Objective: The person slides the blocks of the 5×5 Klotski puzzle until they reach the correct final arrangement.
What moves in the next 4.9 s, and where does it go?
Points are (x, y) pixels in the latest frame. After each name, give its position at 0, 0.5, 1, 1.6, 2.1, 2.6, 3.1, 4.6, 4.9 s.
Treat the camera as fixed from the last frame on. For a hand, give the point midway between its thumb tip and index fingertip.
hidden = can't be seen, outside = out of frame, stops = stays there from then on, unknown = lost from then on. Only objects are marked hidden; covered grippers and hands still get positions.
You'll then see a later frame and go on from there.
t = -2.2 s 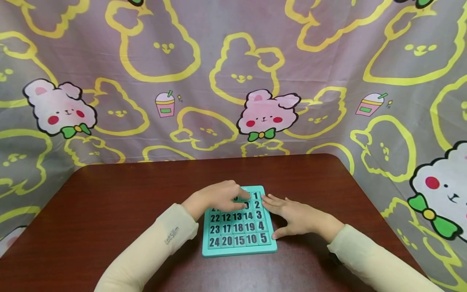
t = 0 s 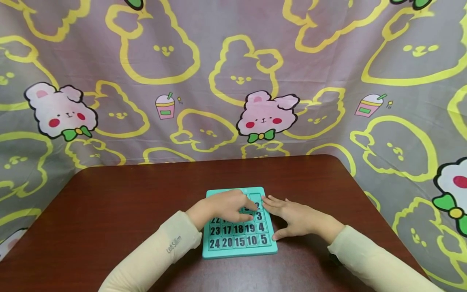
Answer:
number 2 tile: (257, 206) (257, 205) (255, 197) stops
number 3 tile: (259, 217) (259, 217) (259, 217) (259, 217) (259, 216) (259, 215) (257, 207) stops
left hand: (256, 216) (259, 213) (257, 206) (256, 208) (257, 223) (260, 229) (258, 219) (262, 237) (260, 230)

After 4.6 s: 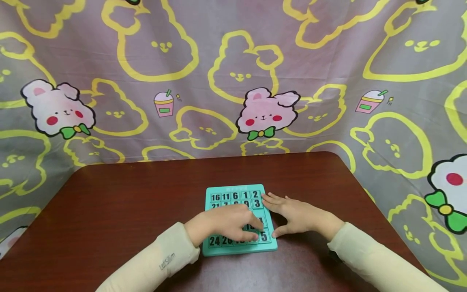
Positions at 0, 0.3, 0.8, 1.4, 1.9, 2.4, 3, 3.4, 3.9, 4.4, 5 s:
number 4 tile: (260, 223) (259, 216) stops
number 5 tile: (264, 237) (264, 237) (264, 237) (263, 238) (263, 235) (261, 225) stops
number 10 tile: (251, 238) (251, 238) (251, 238) (251, 238) (251, 238) (251, 238) (251, 238) (252, 238) (260, 237) stops
left hand: (262, 235) (260, 229) (259, 225) (262, 242) (262, 244) (260, 233) (253, 243) (249, 251) (258, 251) (259, 250) (237, 252)

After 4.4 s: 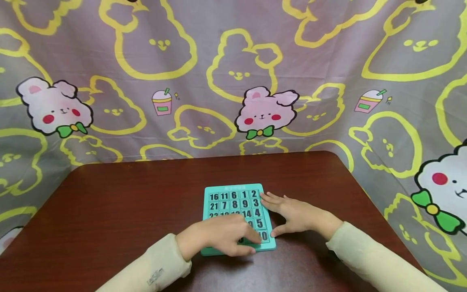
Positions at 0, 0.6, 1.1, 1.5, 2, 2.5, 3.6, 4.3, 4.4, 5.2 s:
number 15 tile: hidden (239, 238) (247, 237) stops
number 20 tile: (226, 240) (226, 240) (226, 240) (226, 240) (226, 240) (226, 240) (238, 239) stops
number 24 tile: (213, 242) (213, 242) (213, 242) (213, 242) (213, 242) (213, 242) (213, 242) (213, 242) (214, 241) (226, 240)
left hand: (258, 249) (236, 252) (244, 252) (250, 252) (234, 248) (225, 251) (230, 246) (205, 249) (207, 250) (223, 253)

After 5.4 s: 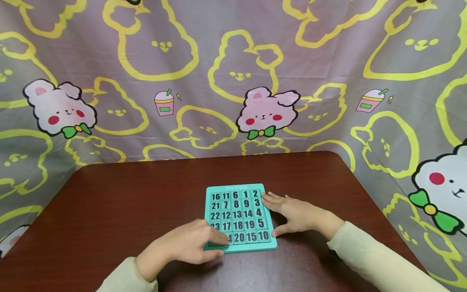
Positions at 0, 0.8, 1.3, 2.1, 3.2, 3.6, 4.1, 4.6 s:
number 23 tile: (215, 226) (215, 227) (215, 233) (214, 240) stops
number 22 tile: (215, 216) (215, 216) (215, 216) (215, 216) (215, 220) (215, 227) stops
left hand: (226, 251) (214, 236) (214, 242) (211, 237) (214, 228) (214, 235) (212, 223) (218, 214)

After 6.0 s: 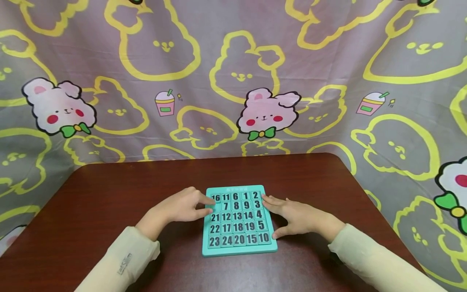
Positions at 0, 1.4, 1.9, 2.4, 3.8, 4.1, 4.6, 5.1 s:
number 16 tile: (216, 198) (216, 208) hidden hidden hidden hidden hidden hidden
left hand: (214, 210) (216, 215) (223, 208) (231, 205) (229, 203) (236, 203) (238, 205) (228, 205)

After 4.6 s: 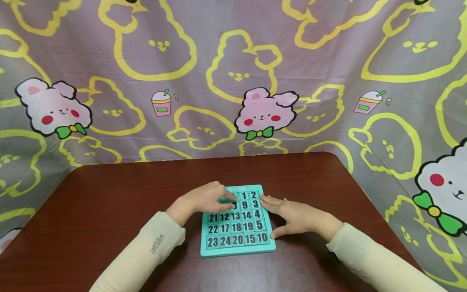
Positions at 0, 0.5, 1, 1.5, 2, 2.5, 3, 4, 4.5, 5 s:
number 2 tile: (254, 195) (254, 195) (254, 195) (254, 195) (254, 195) (254, 195) (254, 195) (251, 195) (244, 196) (244, 195)
left hand: (236, 206) (226, 206) (229, 204) (244, 204) (245, 206) (236, 206) (241, 204) (251, 204) (244, 206) (247, 209)

